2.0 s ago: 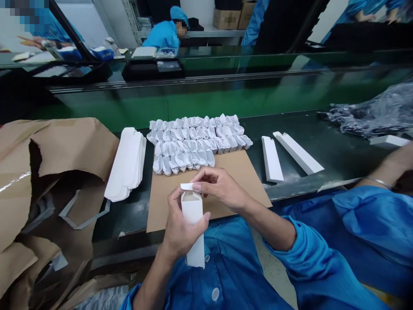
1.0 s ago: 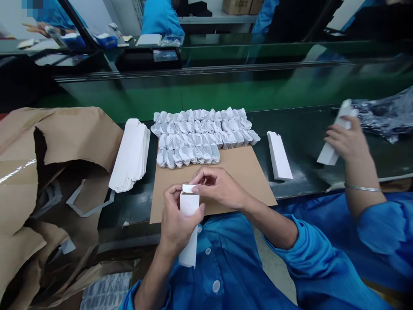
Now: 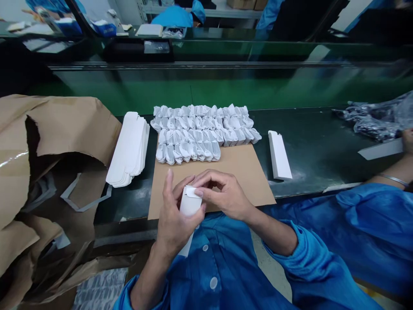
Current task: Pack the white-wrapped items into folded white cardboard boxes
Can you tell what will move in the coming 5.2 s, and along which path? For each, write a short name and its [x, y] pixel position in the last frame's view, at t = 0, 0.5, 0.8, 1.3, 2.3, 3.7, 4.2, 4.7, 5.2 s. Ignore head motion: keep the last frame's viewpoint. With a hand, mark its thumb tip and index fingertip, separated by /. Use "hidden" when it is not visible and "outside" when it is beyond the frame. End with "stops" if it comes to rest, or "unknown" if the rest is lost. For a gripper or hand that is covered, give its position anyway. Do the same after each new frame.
white cardboard box: [189, 217] [190, 214] [195, 224] [187, 203] [187, 185] [187, 189] [183, 186] [207, 182] [265, 153]
white-wrapped item: [216, 151] [216, 151] [216, 151] [216, 151] [244, 145] [223, 186] [214, 179] hidden hidden
left hand: [203, 203]/[176, 172] [198, 204]/[182, 172] [203, 208]/[184, 178] [172, 181]/[160, 169] [190, 194]/[195, 177] [186, 194]/[191, 179] [183, 195]/[186, 182] [202, 197]/[200, 180] [181, 176]/[177, 159]
right hand: [194, 191]/[194, 189] [193, 198]/[189, 198] [196, 205]/[196, 204] [211, 174]/[212, 155] [242, 157]/[241, 149] [223, 188]/[216, 181] [214, 181]/[214, 178] [219, 176]/[220, 173] [244, 164]/[240, 154]

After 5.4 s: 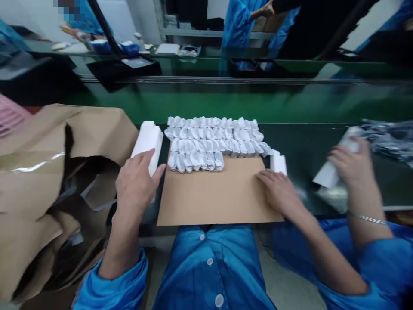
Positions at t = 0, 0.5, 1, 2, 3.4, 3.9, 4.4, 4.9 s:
white cardboard box: [279, 168] [302, 168] stops
white cardboard box: [147, 148] [143, 136] [200, 203] [228, 178] [211, 231] [210, 234] [213, 240] [192, 200]
left hand: [161, 165]/[153, 151] [145, 164]/[133, 150] [175, 194]/[173, 189] unknown
right hand: [269, 185]/[255, 176] [204, 184]/[206, 164] [211, 213]/[204, 182] [227, 196]/[229, 176] [211, 199]/[211, 194] [211, 213]/[208, 207] [213, 210]/[205, 197] [226, 162]/[224, 154]

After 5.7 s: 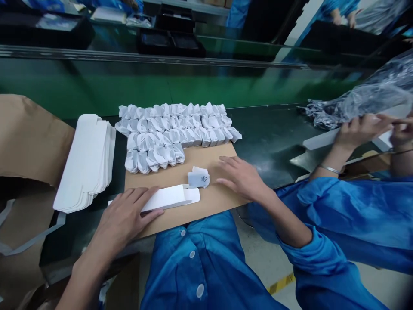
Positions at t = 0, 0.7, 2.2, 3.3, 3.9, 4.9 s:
white cardboard box: [157, 200] [151, 206] [171, 198] [264, 153] stops
white cardboard box: hidden hidden [74, 166] [47, 142] [189, 204] [163, 198]
white-wrapped item: [199, 178] [193, 192] hidden hidden hidden hidden
left hand: [162, 207]/[158, 188] [156, 211]/[154, 192] [179, 207]/[168, 190] [99, 178]/[12, 163] [151, 202]/[151, 191] [187, 214]/[127, 189]
right hand: [215, 179]/[214, 166] [200, 199]/[191, 187] [196, 187]/[187, 159] [143, 184]/[141, 160] [192, 211]/[183, 178] [186, 205]/[179, 184]

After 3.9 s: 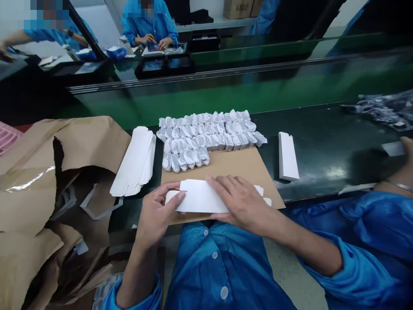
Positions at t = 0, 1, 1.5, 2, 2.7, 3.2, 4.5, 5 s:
white cardboard box: [213, 197] [193, 188] [195, 213] [198, 218] [198, 222] [193, 201] [183, 197] [183, 195]
white-wrapped item: [205, 156] [205, 156] [205, 156] [205, 156] [205, 156] [205, 156] [233, 195] [218, 200]
left hand: [182, 192]/[182, 185] [211, 203]/[167, 178] [204, 201]/[194, 186] [207, 202]/[184, 178] [205, 204]/[188, 173] [177, 181]/[162, 173] [174, 200]/[184, 183] [181, 194]/[185, 182]
right hand: [215, 206]/[208, 175] [210, 200]/[204, 180] [207, 191]/[198, 183] [196, 192]/[198, 185] [195, 209]/[189, 190] [199, 170]/[199, 159] [236, 204]/[234, 188] [220, 205]/[214, 190]

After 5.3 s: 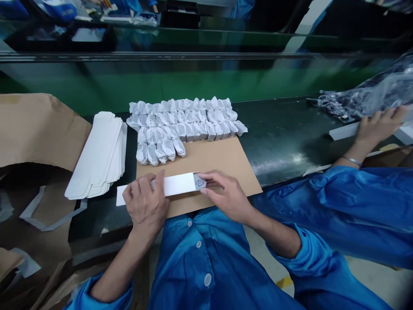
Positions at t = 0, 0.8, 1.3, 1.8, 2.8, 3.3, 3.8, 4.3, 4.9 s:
white cardboard box: [163, 187] [268, 153] [268, 153] [268, 153] [268, 153] hidden hidden hidden hidden
white cardboard box: [92, 155] [95, 150] [179, 182] [192, 199] [169, 190] [175, 211] [179, 220] [178, 223] [178, 233]
left hand: [159, 189]/[162, 168] [96, 149]/[71, 138] [161, 196]/[159, 178] [163, 200]/[167, 190] [186, 188]/[144, 167] [189, 203]/[167, 180] [191, 203]/[172, 180] [190, 206]/[171, 176] [189, 209]/[174, 181]
right hand: [203, 188]/[198, 174] [270, 118]/[273, 119] [181, 181]/[169, 171] [190, 210]/[182, 183] [178, 212]/[176, 178] [181, 200]/[172, 189] [177, 185]/[180, 178] [181, 200]/[178, 193] [182, 205]/[170, 194]

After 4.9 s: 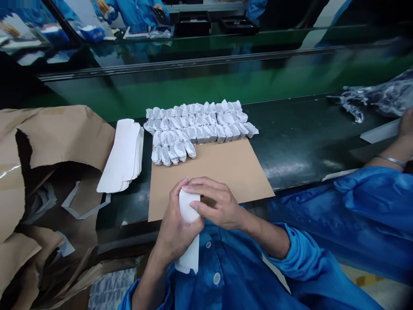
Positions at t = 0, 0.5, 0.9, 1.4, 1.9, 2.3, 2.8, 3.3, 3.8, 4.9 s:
white cardboard box: [189, 229] [175, 201] [179, 190] [175, 190] [169, 191] [174, 198] [192, 175] [186, 182] [189, 195] [277, 140]
flat white cardboard box blank: hidden hidden hidden hidden hidden hidden hidden hidden [127, 156] [97, 132]
white-wrapped item: [190, 149] [190, 149] [190, 150] [209, 158] [202, 177] [203, 182] hidden hidden hidden hidden
left hand: [199, 209]/[186, 181] [165, 183]/[134, 172] [187, 196]/[186, 175] [182, 195]/[180, 180] [177, 197]/[175, 179] [181, 203]/[181, 184] [200, 183]/[196, 163] [191, 188]/[193, 170] [190, 197]/[195, 184] [97, 149]/[92, 146]
right hand: [193, 204]/[182, 192] [188, 204]/[181, 188] [190, 149]/[196, 151] [217, 164]/[215, 153] [213, 182]/[208, 172] [210, 188]/[195, 173] [218, 163]/[217, 148] [222, 186]/[209, 154] [222, 221]/[206, 167] [182, 176]/[173, 163]

